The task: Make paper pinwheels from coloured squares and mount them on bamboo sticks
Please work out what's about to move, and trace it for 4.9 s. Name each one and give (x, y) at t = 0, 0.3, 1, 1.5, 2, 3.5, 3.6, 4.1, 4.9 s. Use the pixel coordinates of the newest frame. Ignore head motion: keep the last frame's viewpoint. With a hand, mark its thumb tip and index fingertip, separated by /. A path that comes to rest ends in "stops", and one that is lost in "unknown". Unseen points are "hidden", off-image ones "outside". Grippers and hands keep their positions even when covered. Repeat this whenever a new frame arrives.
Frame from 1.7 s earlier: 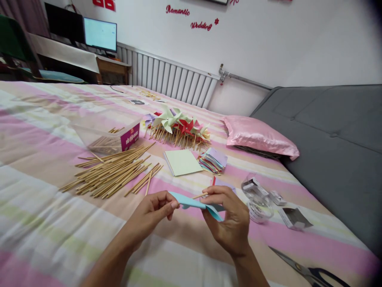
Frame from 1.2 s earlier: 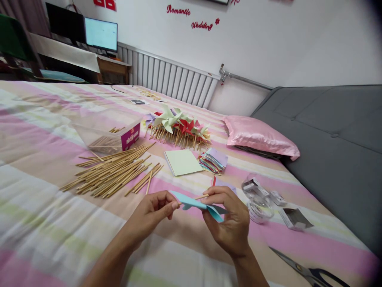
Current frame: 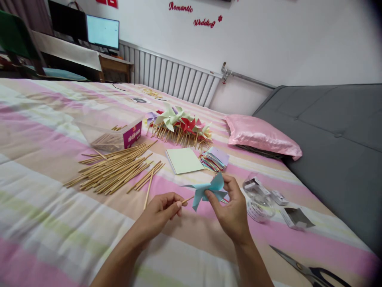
light blue paper pinwheel on a stick: (207, 191) (189, 172) (194, 175) (193, 175) (201, 179) (199, 175) (193, 176) (202, 180) (207, 186)
left hand: (186, 201)/(184, 211) (182, 194)/(181, 201) (186, 197)/(183, 205) (185, 197)/(182, 204) (191, 203)/(185, 208) (190, 198)/(186, 204) (187, 196)/(185, 202) (196, 203)/(192, 212) (201, 208)/(197, 215)
right hand: (208, 191)/(215, 179) (208, 185)/(211, 179) (206, 185)/(203, 190) (212, 183)/(212, 182) (204, 188)/(202, 188) (201, 189)/(204, 191) (203, 190)/(206, 189) (213, 184)/(214, 177) (210, 186)/(206, 185)

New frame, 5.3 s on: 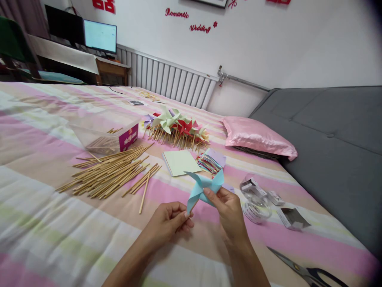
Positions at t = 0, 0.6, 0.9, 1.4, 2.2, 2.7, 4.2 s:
light blue paper pinwheel on a stick: (204, 188) (205, 189) (205, 190) (204, 190) (183, 172) (213, 190) hidden
left hand: (196, 211)/(192, 221) (193, 218)/(192, 232) (193, 218)/(191, 234) (192, 219)/(190, 233) (182, 203)/(182, 210) (172, 215)/(174, 203) outside
right hand: (205, 188)/(202, 189) (205, 188)/(203, 191) (204, 188)/(203, 193) (203, 189)/(201, 190) (180, 198)/(180, 196) (195, 208)/(195, 204) unknown

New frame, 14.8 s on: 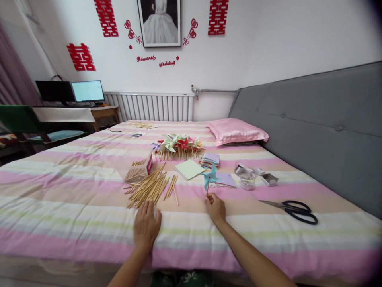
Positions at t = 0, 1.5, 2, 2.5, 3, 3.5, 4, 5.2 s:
light blue paper pinwheel on a stick: (211, 177) hidden (193, 144) stops

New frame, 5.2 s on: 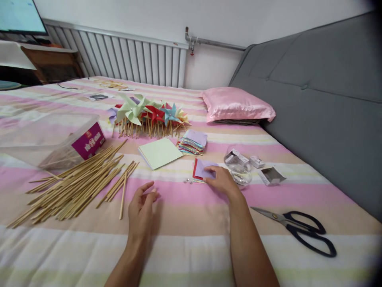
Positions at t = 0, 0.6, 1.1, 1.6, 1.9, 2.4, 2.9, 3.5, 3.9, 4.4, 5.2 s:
lilac paper square with diagonal cuts: (206, 169) (216, 150) (153, 202) (148, 205) (149, 206) (156, 214) (154, 192) (156, 208) (151, 199) (142, 200) (146, 204)
left hand: (154, 188)/(153, 182) (152, 190)/(152, 185) (116, 189)/(143, 182) (144, 199)/(150, 193) (145, 199)/(151, 193) (152, 204)/(159, 198) (146, 198)/(151, 191) (153, 204)/(156, 202) (123, 192)/(139, 186) (138, 195)/(144, 188) (141, 196)/(148, 191)
right hand: (205, 178)/(203, 170) (224, 155)/(220, 153) (166, 194)/(161, 201) (164, 194)/(158, 201) (165, 198)/(159, 201) (161, 194)/(162, 185) (168, 183)/(176, 181) (163, 191)/(166, 179) (164, 185)/(171, 175) (155, 209)/(153, 189) (165, 214)/(159, 201)

